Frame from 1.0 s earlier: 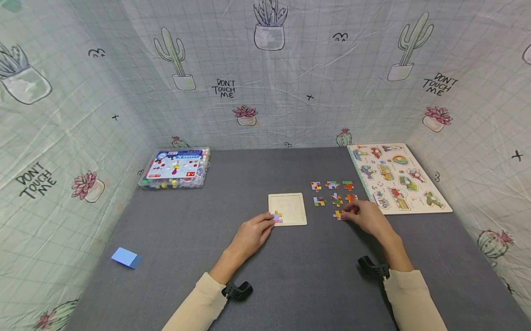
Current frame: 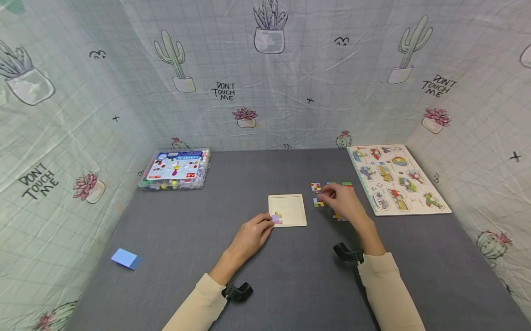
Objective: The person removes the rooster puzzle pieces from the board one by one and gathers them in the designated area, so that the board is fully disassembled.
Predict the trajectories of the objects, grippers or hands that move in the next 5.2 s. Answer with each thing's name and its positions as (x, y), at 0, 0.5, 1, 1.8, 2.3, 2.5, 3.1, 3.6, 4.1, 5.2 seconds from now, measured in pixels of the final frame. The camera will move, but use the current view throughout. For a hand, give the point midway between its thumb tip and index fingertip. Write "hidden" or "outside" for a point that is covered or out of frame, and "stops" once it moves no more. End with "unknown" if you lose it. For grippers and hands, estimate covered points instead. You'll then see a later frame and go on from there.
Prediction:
purple and yellow corner puzzle piece: (276, 219) (276, 219) (276, 219) (276, 219) (275, 218) (275, 218) (276, 218) (278, 217) (285, 213) (314, 209)
right hand: (318, 196) (304, 197) (288, 207) (277, 220) (277, 219) (277, 219) (278, 218) (279, 215) (285, 210) (316, 208)

